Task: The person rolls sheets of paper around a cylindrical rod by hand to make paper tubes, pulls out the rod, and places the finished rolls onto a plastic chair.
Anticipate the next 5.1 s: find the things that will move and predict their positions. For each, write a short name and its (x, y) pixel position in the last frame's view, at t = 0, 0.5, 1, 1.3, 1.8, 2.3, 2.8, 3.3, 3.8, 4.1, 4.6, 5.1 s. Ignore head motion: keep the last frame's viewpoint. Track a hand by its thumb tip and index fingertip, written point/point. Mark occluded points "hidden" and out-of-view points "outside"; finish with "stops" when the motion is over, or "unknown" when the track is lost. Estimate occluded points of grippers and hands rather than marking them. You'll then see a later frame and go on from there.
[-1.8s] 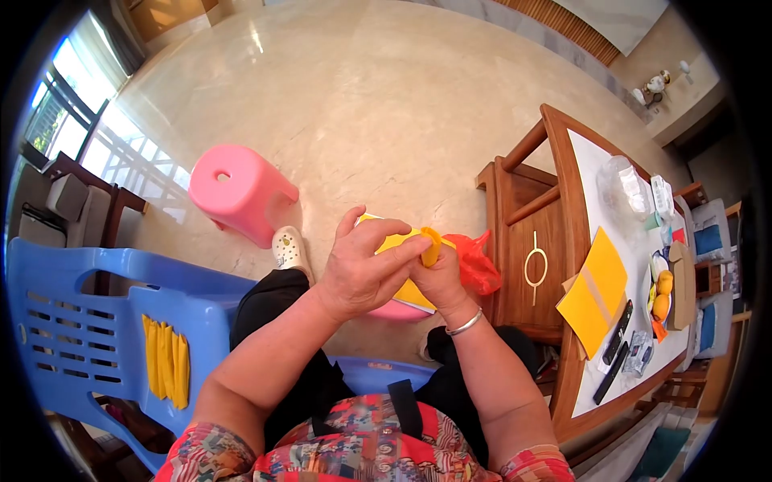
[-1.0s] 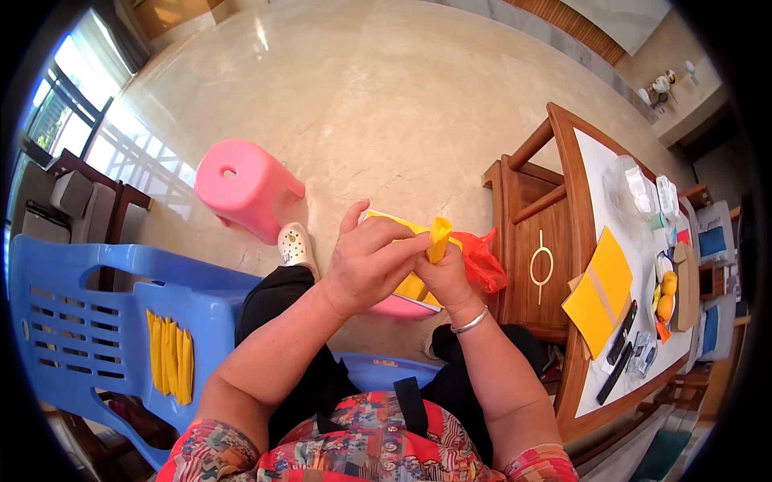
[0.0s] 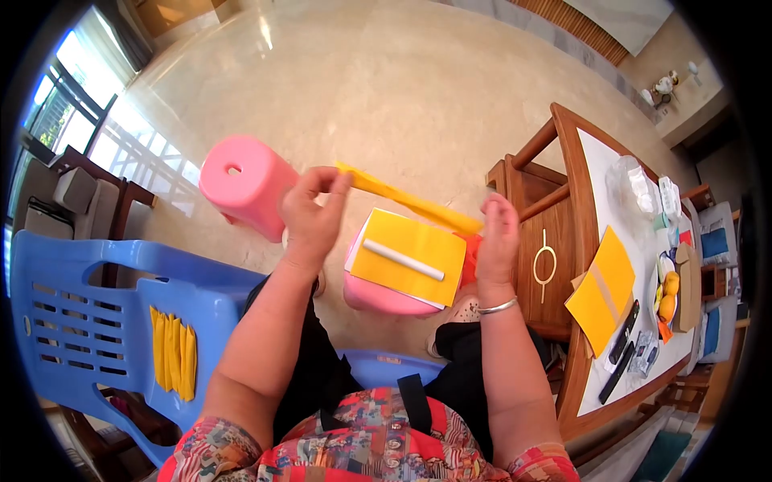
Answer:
rolled yellow paper tube: (410, 201) (405, 182) (411, 188) (412, 193) (421, 188) (427, 198) (431, 187) (421, 184) (415, 191) (415, 191) (413, 194) (422, 192)
left hand: (349, 179)/(343, 179) (326, 168)/(327, 171) (337, 173)/(336, 178) (340, 177)/(340, 178) (351, 185)/(348, 173) (356, 192)/(355, 187) (345, 182)/(346, 186) (336, 171)/(344, 173) (335, 175)/(342, 182) (339, 172)/(347, 181) (338, 177)/(348, 182) (338, 180)/(342, 172)
right hand: (487, 205)/(488, 197) (475, 213)/(480, 204) (476, 212)/(478, 207) (480, 213)/(479, 212) (489, 212)/(486, 215) (490, 215)/(488, 221) (495, 212)/(492, 214) (495, 208)/(491, 209) (489, 212)/(486, 213) (486, 213)/(482, 215) (482, 216)/(478, 217) (481, 217)/(479, 222)

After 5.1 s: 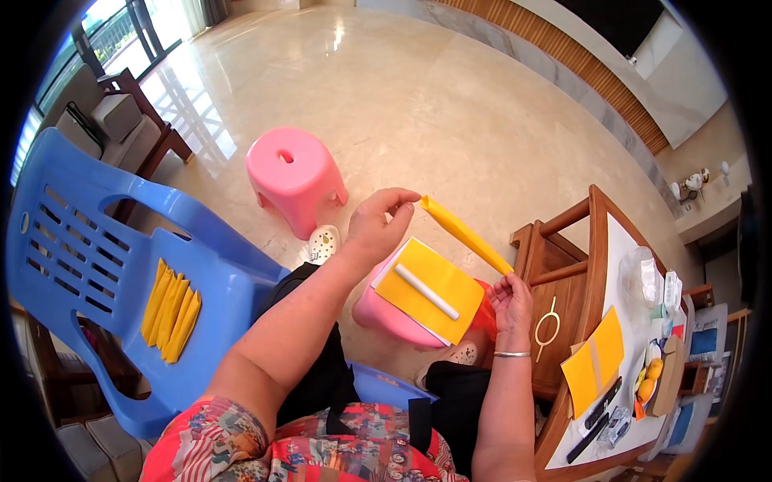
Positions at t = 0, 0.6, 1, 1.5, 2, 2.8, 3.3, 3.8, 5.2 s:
rolled yellow paper tube: (467, 236) (464, 252) (464, 262) (447, 227) (277, 160) (155, 305) hidden hidden hidden
left hand: (410, 206)/(414, 200) (415, 235)/(415, 227) (417, 242)/(414, 240) (458, 265)/(443, 233) (311, 176)/(311, 175) (161, 321)/(154, 310) (240, 246)/(240, 227) (414, 286)/(426, 277) (376, 261)/(376, 259)
right hand: (512, 273)/(508, 276) (511, 279)/(508, 283) (507, 282)/(505, 288) (485, 276)/(480, 282) (461, 281)/(456, 282) (463, 291)/(463, 292) (445, 314)/(454, 298) (444, 307)/(445, 309) outside

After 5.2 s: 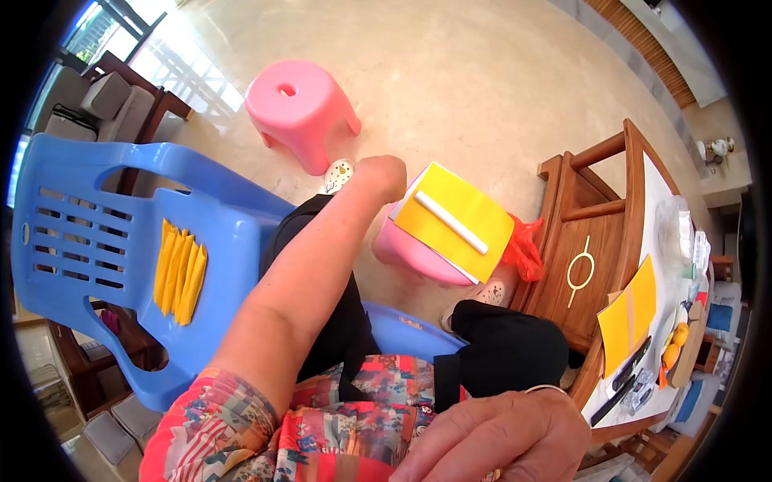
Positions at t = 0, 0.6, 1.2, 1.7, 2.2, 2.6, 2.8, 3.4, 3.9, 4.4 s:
white cylindrical rod: (451, 222) (442, 215) (451, 222) (451, 222) (451, 222) (444, 217) (443, 216) (460, 205) hidden hidden
left hand: (392, 188)/(392, 187) (384, 215)/(383, 216) (398, 222)/(394, 225) (404, 215)/(401, 222) (397, 195)/(390, 195) (427, 196)/(434, 184) (426, 212)/(429, 207) (436, 196)/(431, 194) (424, 206)/(421, 207) (415, 208)/(412, 209)
right hand: outside (440, 229)/(446, 236) (429, 250)/(435, 240) (434, 244)/(437, 245) (436, 239)/(441, 243) (441, 233)/(446, 232) (443, 230)/(447, 229) (465, 227)/(469, 227) (461, 236)/(464, 237) (480, 247)/(479, 243)

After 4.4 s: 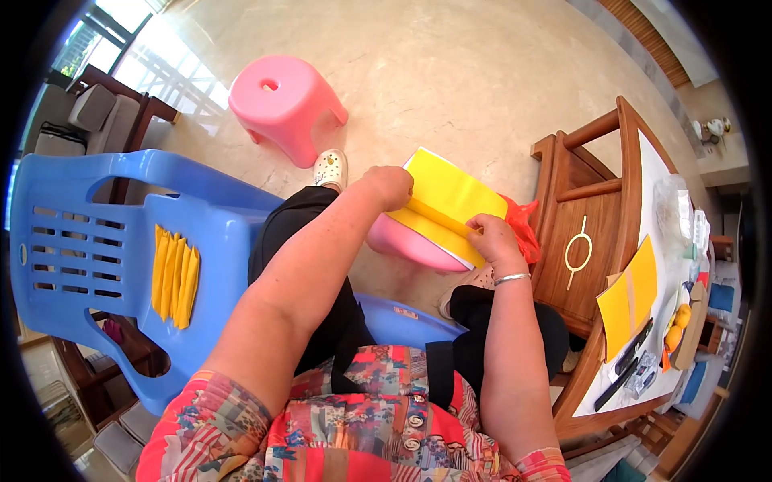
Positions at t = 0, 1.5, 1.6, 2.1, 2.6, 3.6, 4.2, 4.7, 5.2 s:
left hand: (404, 195)/(400, 197) (385, 186)/(384, 186) (385, 193)/(384, 192) (378, 176)/(384, 171) (415, 203)/(420, 200) (415, 207)/(418, 205) stops
right hand: (473, 232)/(472, 228) (473, 225)/(474, 226) (475, 227)/(476, 227) (473, 225)/(473, 224) (473, 226)/(473, 226) (485, 226)/(487, 232) (501, 230)/(504, 233) (458, 239)/(462, 228) (461, 237)/(463, 225)

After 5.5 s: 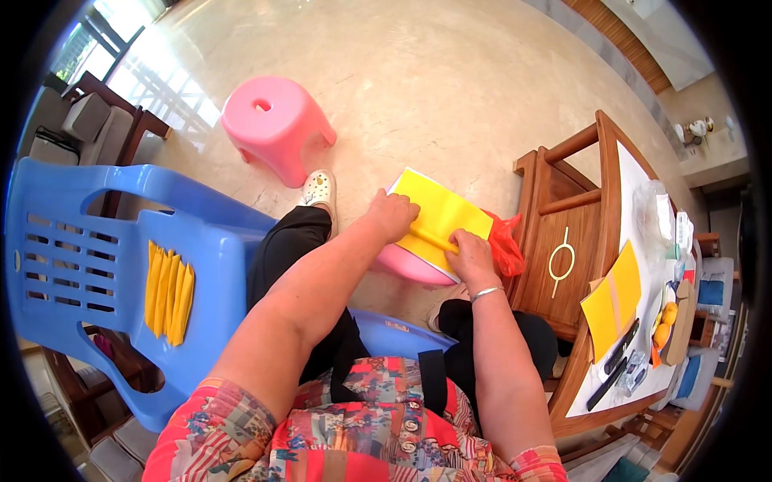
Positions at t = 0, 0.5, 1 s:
left hand: (406, 227)/(408, 219) (408, 221)/(408, 216) (414, 207)/(413, 208)
right hand: (450, 252)/(453, 240) (453, 246)/(456, 237) (453, 236)/(457, 230)

